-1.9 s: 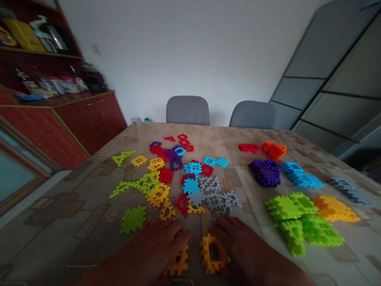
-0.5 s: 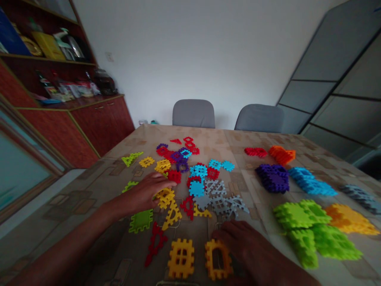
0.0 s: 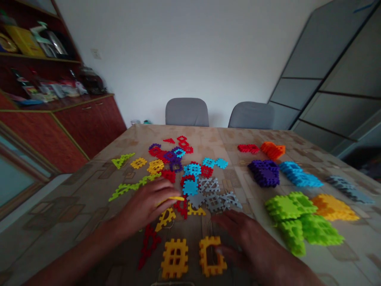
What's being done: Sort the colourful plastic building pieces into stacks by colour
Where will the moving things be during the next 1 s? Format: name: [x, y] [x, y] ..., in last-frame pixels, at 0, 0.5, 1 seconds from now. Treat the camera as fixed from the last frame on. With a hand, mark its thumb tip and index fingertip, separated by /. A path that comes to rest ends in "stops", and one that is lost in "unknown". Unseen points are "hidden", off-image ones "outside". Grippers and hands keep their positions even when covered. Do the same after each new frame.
yellow square piece with arch opening: [171, 200] [208, 224] [212, 255]
left hand: [176, 197]/[179, 200] [212, 241]/[206, 262] [189, 247]/[196, 235]
right hand: [220, 253]/[210, 230] [218, 226]/[215, 223] [216, 249]/[219, 241]

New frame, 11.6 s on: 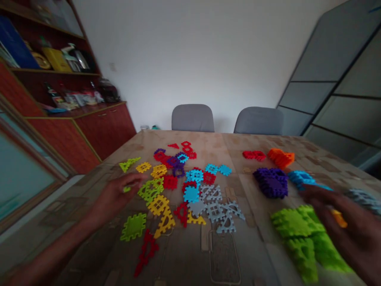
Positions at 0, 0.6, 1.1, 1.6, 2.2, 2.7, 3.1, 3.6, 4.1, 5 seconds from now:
yellow triangle piece: [195, 219] [190, 216] [180, 226] [178, 224] stops
light blue solid square piece: [191, 194] [191, 194] [191, 194] [186, 200] [188, 203] stops
light blue solid square piece: [224, 170] [224, 170] [224, 170] [224, 170] [224, 170] [224, 170] [224, 170] [210, 169] [206, 173] [206, 173]
light blue square frame piece: [182, 157] [182, 157] [182, 157] [182, 157] [182, 157] [182, 157] [180, 171] [179, 178] stops
purple square frame piece: [160, 152] [160, 152] [160, 152] [160, 152] [159, 151] [157, 155] [155, 159] [153, 164] [160, 168] hidden
red square frame piece: [186, 144] [186, 144] [186, 144] [186, 144] [186, 144] [181, 150] [176, 155] [175, 159] stops
left hand: [145, 182]/[148, 180] [154, 212]/[167, 203] [155, 205]/[164, 197] [146, 156]/[145, 152] [165, 150]/[165, 145] [178, 152]/[179, 148] [169, 165]/[170, 164] [153, 165]/[155, 162] unknown
right hand: [310, 209]/[299, 194] [210, 224]/[190, 213] [198, 235]/[184, 235] [203, 218]/[190, 215] [187, 163]/[188, 157] unknown

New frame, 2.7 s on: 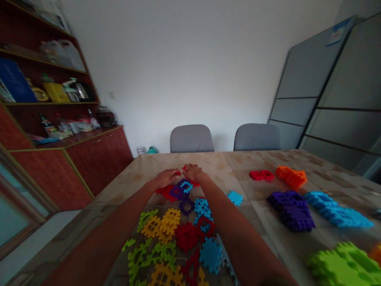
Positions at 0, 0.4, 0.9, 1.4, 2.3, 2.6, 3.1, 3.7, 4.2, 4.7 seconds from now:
light blue solid square piece: [211, 254] [211, 254] [211, 254] [211, 254] [211, 254] [211, 254] [204, 275] [206, 274] outside outside
light blue solid square piece: [235, 198] [235, 198] [220, 199] [217, 205] stops
light blue square frame piece: [185, 186] [186, 204] [187, 217] [187, 217] [187, 217] [187, 217] [187, 217] [187, 217] [191, 215] [187, 218]
purple square frame piece: [158, 186] [157, 191] [154, 197] [163, 203] hidden hidden hidden hidden hidden hidden
red square frame piece: [185, 177] [181, 186] [182, 193] stops
left hand: [181, 178]/[181, 173] [173, 198]/[173, 195] [155, 200]/[156, 194] unknown

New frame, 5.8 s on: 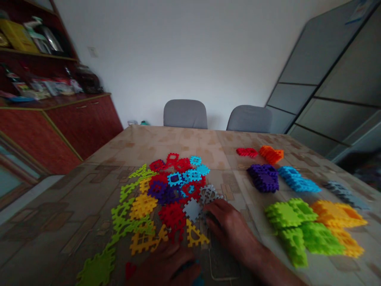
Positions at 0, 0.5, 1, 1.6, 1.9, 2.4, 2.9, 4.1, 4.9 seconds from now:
light blue solid square piece: [195, 276] [184, 263] [204, 268] hidden hidden hidden hidden hidden hidden
light blue solid square piece: [203, 170] [201, 170] [207, 170] [195, 270] [188, 268] [194, 268] stops
light blue square window piece: [191, 176] [191, 176] [191, 176] [191, 176] [191, 176] [190, 185] [187, 190] stops
left hand: [193, 279]/[199, 270] [186, 265]/[192, 259] unknown
right hand: [210, 220]/[202, 216] [203, 173]/[197, 168] [206, 177]/[207, 166] [193, 268]/[192, 258] [187, 260]/[190, 260] [187, 260]/[191, 258] [186, 257]/[192, 259] [192, 253]/[192, 249] [197, 209]/[193, 198]

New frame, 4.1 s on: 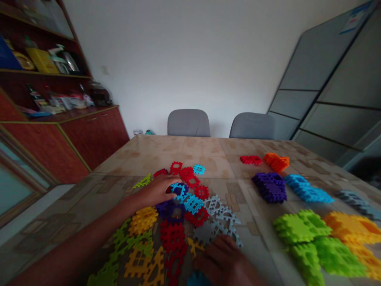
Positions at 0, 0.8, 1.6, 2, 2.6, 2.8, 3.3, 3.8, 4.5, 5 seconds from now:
light blue square frame piece: [178, 190] [179, 182] [186, 220] [213, 248] [227, 242] [238, 257] [233, 242] [234, 222] [233, 221] [238, 216]
light blue square window piece: [192, 203] [192, 203] [214, 218] [243, 276] stops
left hand: [173, 194]/[182, 182] [177, 181]/[183, 180] [185, 207]/[191, 202] [205, 234]/[218, 230] [213, 225]/[224, 237] [226, 241]/[238, 258] [199, 210]/[208, 207] [178, 195]/[189, 191] [185, 196]/[199, 194] [193, 199]/[190, 200]
right hand: [197, 270]/[198, 265] [202, 221]/[197, 209] [219, 217]/[208, 218] [251, 251]/[239, 248] [247, 240]/[238, 241] [248, 249]/[235, 241] [246, 244]/[238, 239] [243, 220]/[239, 214] [252, 235]/[228, 210] [237, 225]/[230, 204]

